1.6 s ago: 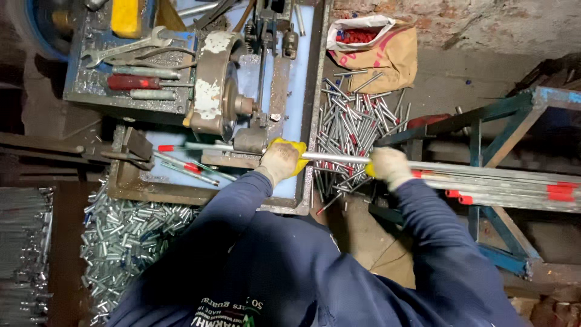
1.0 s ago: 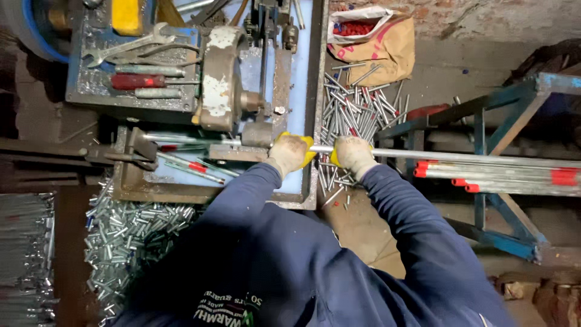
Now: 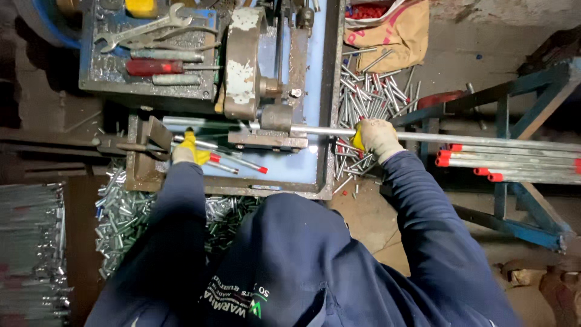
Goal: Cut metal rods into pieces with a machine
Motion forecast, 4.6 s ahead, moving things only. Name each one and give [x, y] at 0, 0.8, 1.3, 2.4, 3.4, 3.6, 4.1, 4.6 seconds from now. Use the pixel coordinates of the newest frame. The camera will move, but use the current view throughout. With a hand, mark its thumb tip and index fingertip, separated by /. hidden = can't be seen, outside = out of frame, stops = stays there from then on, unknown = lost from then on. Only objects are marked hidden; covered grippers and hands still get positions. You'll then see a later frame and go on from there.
long silver metal rod: [372, 134] [387, 147] [384, 138] [401, 145] [371, 143] [365, 141] [358, 143] [358, 140]
left hand: [197, 175]/[206, 159] [334, 145]/[327, 139] [333, 137]/[328, 137] [332, 149]/[323, 139] [216, 155]/[211, 154] [226, 143]/[220, 145] [220, 141]/[220, 147] [213, 162]/[209, 161]
right hand: [358, 138]/[364, 136] [391, 140]/[391, 145] [391, 136]/[393, 139] [428, 145]/[424, 148] [357, 143]/[358, 143] [356, 145]/[358, 145] [360, 148]/[368, 146] [370, 135]/[372, 135]

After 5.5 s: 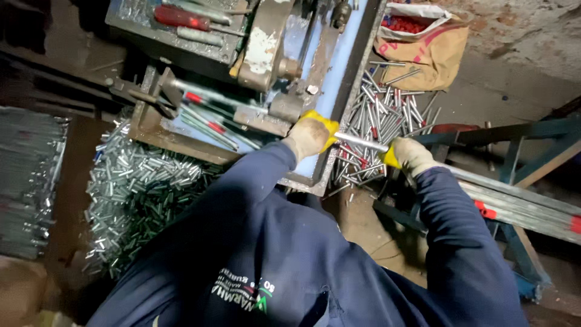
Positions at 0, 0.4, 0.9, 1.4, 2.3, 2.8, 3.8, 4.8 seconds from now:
long silver metal rod: [377, 147] [377, 138] [408, 156] [381, 150] [379, 146] [388, 147] [386, 146] [379, 154]
right hand: [390, 156]/[391, 158] [387, 149]/[396, 147] [441, 165]/[441, 165] [365, 151]/[365, 150] [372, 139]/[372, 144] [398, 155]/[414, 150] [412, 150]/[416, 153] [364, 149]/[364, 150]

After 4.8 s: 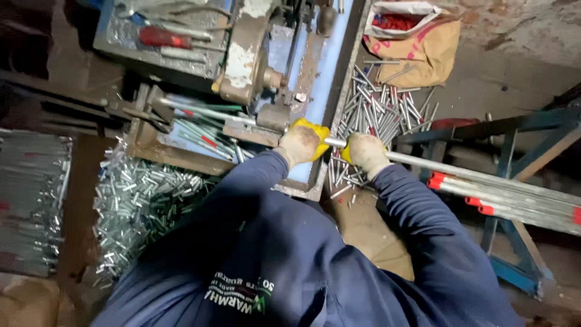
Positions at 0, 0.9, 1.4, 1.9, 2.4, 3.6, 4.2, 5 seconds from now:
long silver metal rod: [370, 152] [369, 141] [373, 144] [370, 146] [385, 140] [366, 144] [365, 138] [370, 146]
left hand: [330, 145]/[325, 135] [334, 136]/[328, 136] [333, 140]/[324, 135] [334, 140]/[325, 137] [338, 134]/[328, 129] [335, 144]/[326, 139] [334, 136]/[326, 131] [331, 142]/[322, 137]
right hand: [355, 148]/[355, 149] [371, 138]/[376, 140] [391, 152]/[398, 149] [400, 149]/[399, 153] [397, 142]/[406, 139] [356, 143]/[357, 150] [359, 143]/[370, 138] [398, 149]/[399, 152]

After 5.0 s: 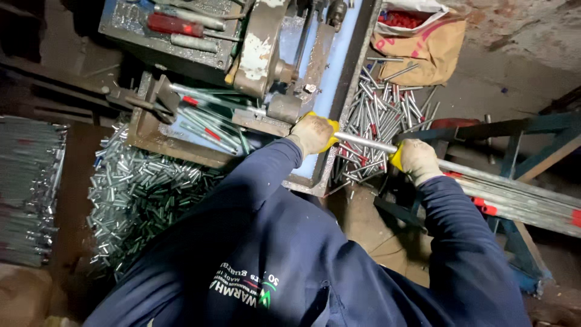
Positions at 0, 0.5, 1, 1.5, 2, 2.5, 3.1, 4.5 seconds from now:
long silver metal rod: [377, 145] [388, 136] [406, 158] [381, 153] [370, 144] [371, 144] [380, 146] [403, 153]
right hand: [404, 150]/[404, 152] [403, 145]/[410, 144] [428, 164]/[425, 165] [356, 149]/[358, 148] [358, 137]/[362, 143] [361, 137]/[366, 141] [403, 154]/[411, 153] [428, 161]/[428, 164]

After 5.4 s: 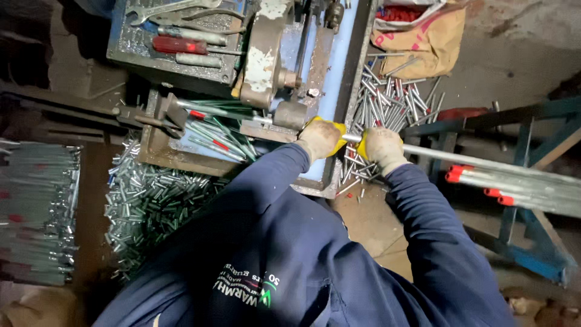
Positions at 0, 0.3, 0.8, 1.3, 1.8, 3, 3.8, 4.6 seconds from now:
long silver metal rod: [377, 144] [376, 141] [389, 140] [384, 144] [390, 142] [386, 145] [379, 139] [384, 144]
right hand: [364, 141]/[366, 144] [366, 136]/[367, 139] [405, 149]/[419, 142] [417, 150]/[417, 154] [417, 141]/[419, 146] [374, 140]/[377, 143] [372, 138]/[378, 134] [418, 148]/[419, 153]

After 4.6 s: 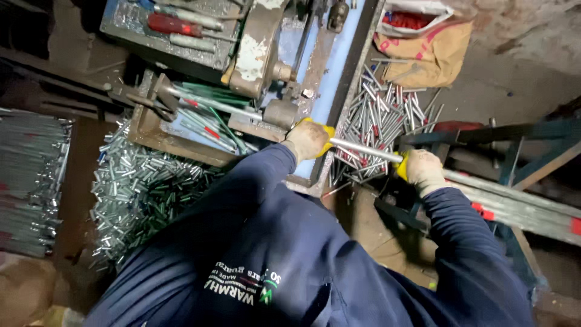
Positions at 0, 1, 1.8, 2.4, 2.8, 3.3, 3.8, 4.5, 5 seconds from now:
long silver metal rod: [374, 152] [403, 149] [373, 154] [365, 147] [371, 145] [379, 151] [371, 150] [398, 155] [375, 156]
left hand: [334, 146]/[325, 141] [338, 136]/[328, 129] [332, 146]/[320, 140] [336, 142]/[328, 138] [337, 138]/[329, 134] [334, 144]/[323, 138] [332, 143]/[323, 137] [334, 139]/[323, 132] [330, 147]/[324, 139]
right hand: [407, 159]/[408, 164] [432, 159]/[440, 160] [358, 148]/[357, 152] [357, 146]/[364, 147] [371, 147]/[377, 148] [406, 161]/[410, 163] [408, 159]/[407, 163] [434, 164]/[436, 165] [367, 156]/[369, 153]

